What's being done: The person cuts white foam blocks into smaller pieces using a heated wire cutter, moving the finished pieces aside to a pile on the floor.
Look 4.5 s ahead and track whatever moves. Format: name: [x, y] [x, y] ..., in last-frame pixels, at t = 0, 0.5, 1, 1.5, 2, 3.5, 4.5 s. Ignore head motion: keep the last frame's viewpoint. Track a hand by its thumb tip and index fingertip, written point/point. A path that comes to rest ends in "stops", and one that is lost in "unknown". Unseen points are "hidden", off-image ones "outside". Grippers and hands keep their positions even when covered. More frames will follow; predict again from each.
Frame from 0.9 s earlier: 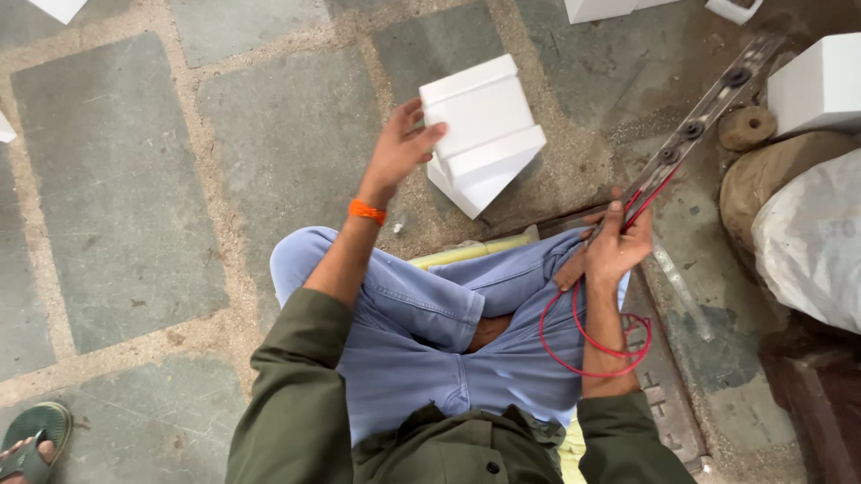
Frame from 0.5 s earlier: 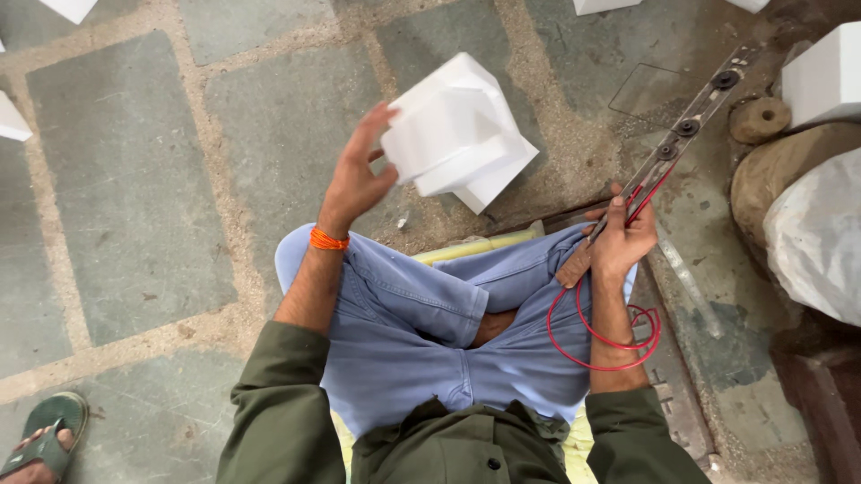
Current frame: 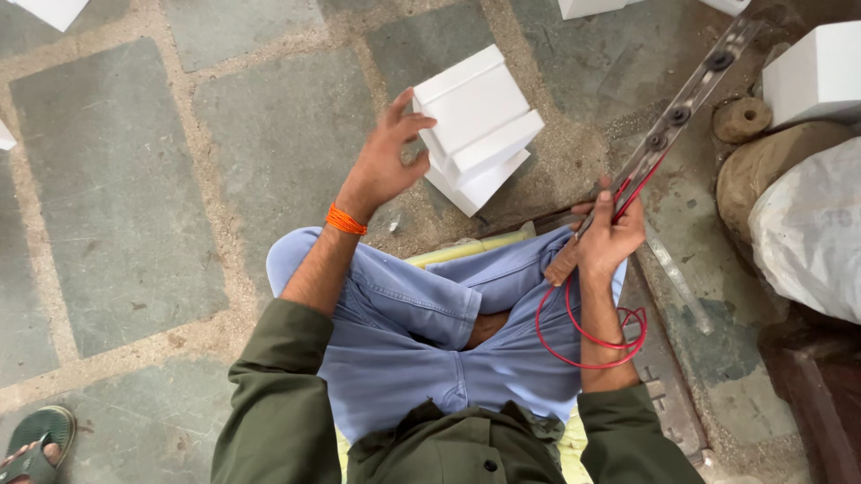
hot wire cutter with red cable: [652, 148] [621, 94] [612, 98] [611, 150] [592, 172] [669, 139] [712, 105]
notched white foam block: [482, 124] [487, 132] [491, 150] [477, 137] [477, 137] [501, 149] hidden
flat white foam slab: [474, 110] [475, 119] [459, 141] [130, 269] outside hidden hidden
left hand: [425, 168]/[435, 123] [454, 172]/[435, 129] [429, 179]/[416, 137] [94, 313]/[75, 304] outside [493, 192]/[481, 144] [472, 5]/outside
right hand: [606, 192]/[606, 179] [585, 133]/[597, 109] [561, 142]/[568, 121] [586, 148]/[624, 127] [599, 152]/[612, 142] [628, 159]/[636, 152] [650, 126]/[655, 117]

